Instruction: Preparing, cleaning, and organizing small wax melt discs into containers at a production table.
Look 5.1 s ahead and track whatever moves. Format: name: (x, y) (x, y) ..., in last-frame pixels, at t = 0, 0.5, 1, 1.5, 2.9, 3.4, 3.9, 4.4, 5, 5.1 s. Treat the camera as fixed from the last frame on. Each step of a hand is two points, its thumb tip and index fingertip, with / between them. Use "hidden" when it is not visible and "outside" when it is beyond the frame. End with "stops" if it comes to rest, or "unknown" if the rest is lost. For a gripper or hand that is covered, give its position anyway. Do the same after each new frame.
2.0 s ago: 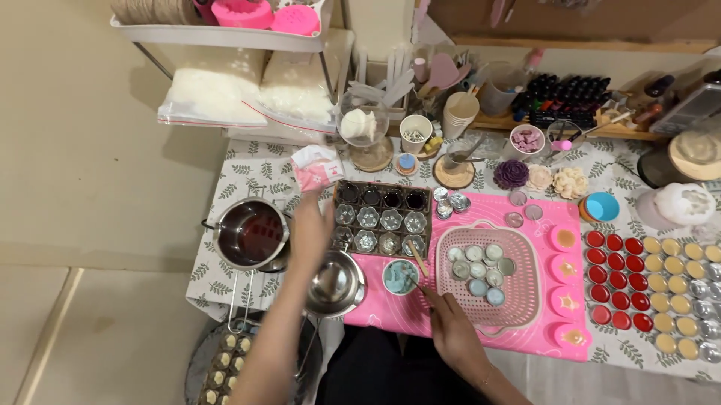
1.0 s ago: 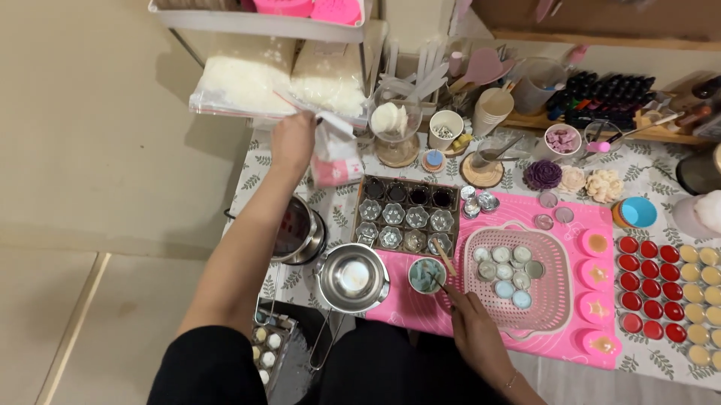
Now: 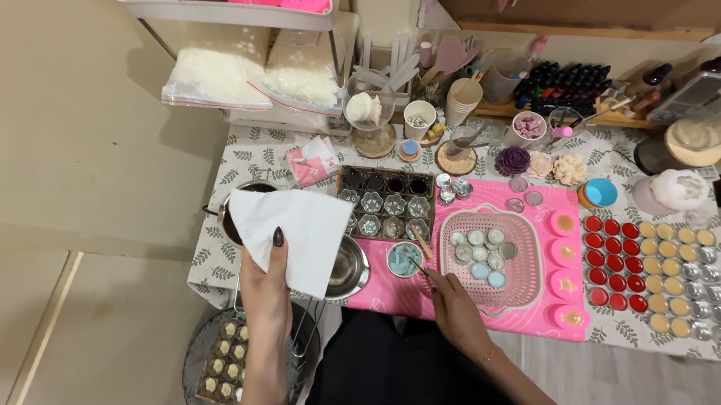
white tissue: (295, 234) (350, 233) (332, 261) (331, 279) (397, 268) (396, 268) (396, 267) (395, 265) (398, 273) (400, 273)
small metal spoon: (420, 267) (422, 269) (425, 270) (429, 272) (426, 270) (429, 272) (430, 264) (432, 269) (445, 283) (438, 283)
left hand: (280, 240)/(273, 225) (326, 271)/(330, 237) (320, 245)/(318, 230) (322, 251)/(332, 252) (409, 274)/(392, 242) (409, 273)/(391, 243) (407, 275)/(392, 240) (403, 275)/(391, 239) (407, 287)/(401, 239) (411, 286)/(397, 238)
right hand: (435, 293)/(428, 269) (439, 295)/(430, 271) (441, 299)/(431, 273) (446, 297)/(438, 274) (455, 298)/(440, 272) (460, 291)/(445, 272) (451, 285)/(438, 265) (462, 296)/(450, 272) (452, 290)/(444, 280) (450, 296)/(443, 283)

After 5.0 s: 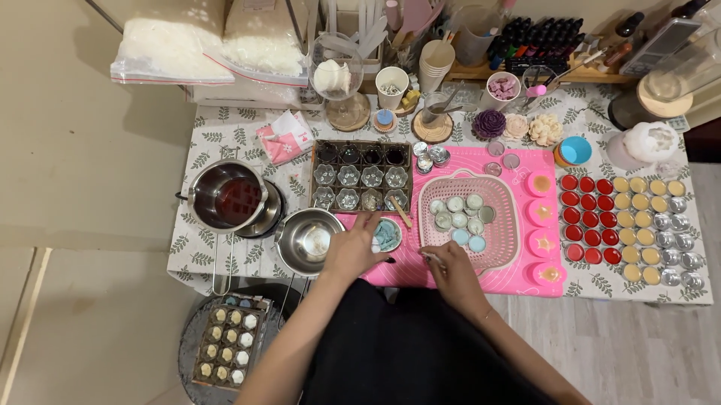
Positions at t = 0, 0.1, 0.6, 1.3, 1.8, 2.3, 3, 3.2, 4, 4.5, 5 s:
white tissue: (375, 246) (377, 247) (406, 282) (423, 252) hidden hidden (422, 271) (399, 280) (355, 283) (312, 280) (371, 302)
small metal spoon: (424, 253) (416, 254) (500, 242) (538, 246) (522, 235) (521, 237) (513, 241) (496, 237) (488, 227) (489, 241) (473, 249)
tealight tin of blue wax: (461, 236) (461, 236) (461, 236) hidden hidden hidden (450, 235) (415, 230) (364, 230) (316, 228) (383, 265)
left hand: (386, 261)/(378, 213) (390, 259)/(374, 212) (421, 243)/(424, 235) (455, 252)/(467, 235) (457, 259)/(470, 237) (437, 260)/(442, 248) (443, 235)/(439, 234) (414, 236)/(416, 231) (350, 230)/(369, 229) (305, 229)/(321, 215) (374, 252)/(391, 269)
right hand: (431, 259)/(423, 251) (429, 266)/(422, 253) (510, 262)/(507, 245) (552, 270)/(548, 257) (541, 258)/(535, 249) (537, 257)/(530, 246) (524, 258)/(523, 251) (506, 256)/(506, 249) (495, 240)/(494, 240) (502, 255)/(500, 248) (473, 252)/(477, 256)

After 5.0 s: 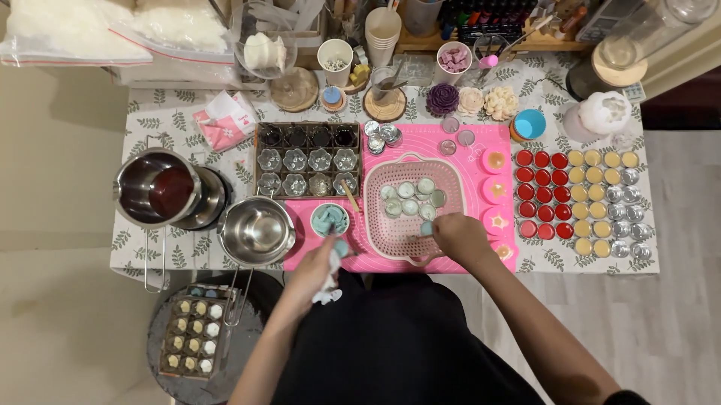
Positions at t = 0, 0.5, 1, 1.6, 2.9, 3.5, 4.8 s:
white tissue: (329, 286) (376, 281) (383, 281) (381, 282) (356, 292) (306, 297) (320, 259)
small metal spoon: (436, 224) (422, 233) (419, 234) (406, 230) (402, 229) (360, 211) hidden
tealight tin of blue wax: (340, 247) (371, 241) (374, 241) (374, 242) (357, 249) (307, 247) (313, 214)
left hand: (329, 235)/(350, 250) (364, 232)/(381, 246) (364, 232)/(380, 252) (365, 232)/(386, 246) (346, 240)/(371, 251) (289, 240)/(323, 244) (296, 213)/(326, 202)
right hand: (436, 227)/(440, 231) (437, 219)/(439, 220) (435, 223)/(436, 223) (423, 223)/(424, 228) (419, 232)/(420, 230) (372, 233)/(362, 222) (345, 251)/(341, 242)

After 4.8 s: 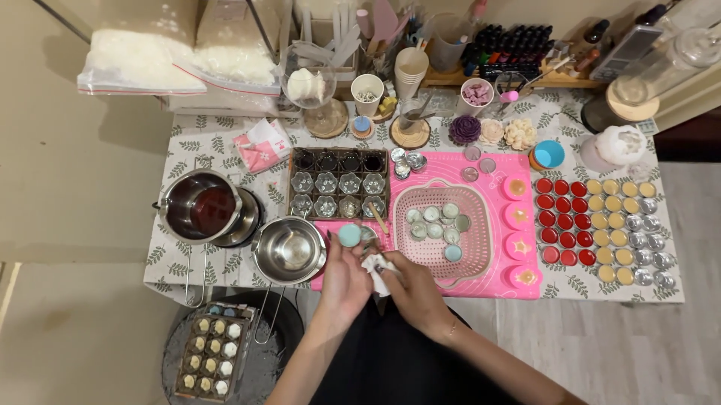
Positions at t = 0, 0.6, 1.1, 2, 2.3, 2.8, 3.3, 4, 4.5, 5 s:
white tissue: (379, 273) (386, 261) (384, 271) stops
small metal spoon: hidden (379, 285) (397, 249) (375, 244) (371, 244) (369, 243) (369, 245) (372, 237) (381, 245) (383, 248)
tealight tin of blue wax: (349, 235) (265, 237) (323, 228) (358, 233) (355, 235) (353, 235) (355, 238) (356, 234) (360, 242) (361, 245)
left hand: (334, 234)/(362, 224) (249, 240)/(276, 219) (304, 230)/(328, 220) (346, 236)/(360, 221) (348, 236)/(356, 219) (345, 235)/(356, 220) (350, 237)/(358, 223) (349, 228)/(362, 229) (352, 236)/(361, 252) (352, 237)/(361, 256)
right hand: (383, 272)/(378, 263) (389, 301)/(392, 261) (411, 259)/(404, 259) (392, 266)/(392, 260) (389, 268)/(391, 268) (384, 261)/(387, 261) (384, 259)/(388, 262) (387, 247)/(384, 247) (392, 252)/(387, 253) (395, 255)/(389, 263)

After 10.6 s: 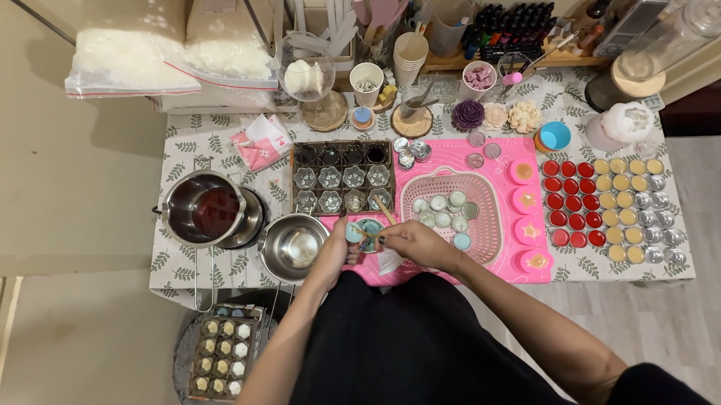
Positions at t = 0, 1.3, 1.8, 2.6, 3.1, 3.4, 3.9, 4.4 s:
small metal spoon: (368, 234) (386, 243) (387, 241) (371, 243) (379, 235) (383, 235) (372, 242) (372, 245)
left hand: (344, 217)/(360, 244) (351, 219)/(358, 245) (347, 219)/(362, 256) (348, 227)/(360, 256) (353, 229)/(353, 236) (340, 224)/(350, 250) stops
right hand: (384, 242)/(378, 252) (399, 254)/(395, 255) (401, 254)/(400, 255) (390, 253)/(379, 241) (397, 245)/(390, 236) (403, 242)/(399, 236) (387, 251)/(381, 243) (386, 253)/(383, 249)

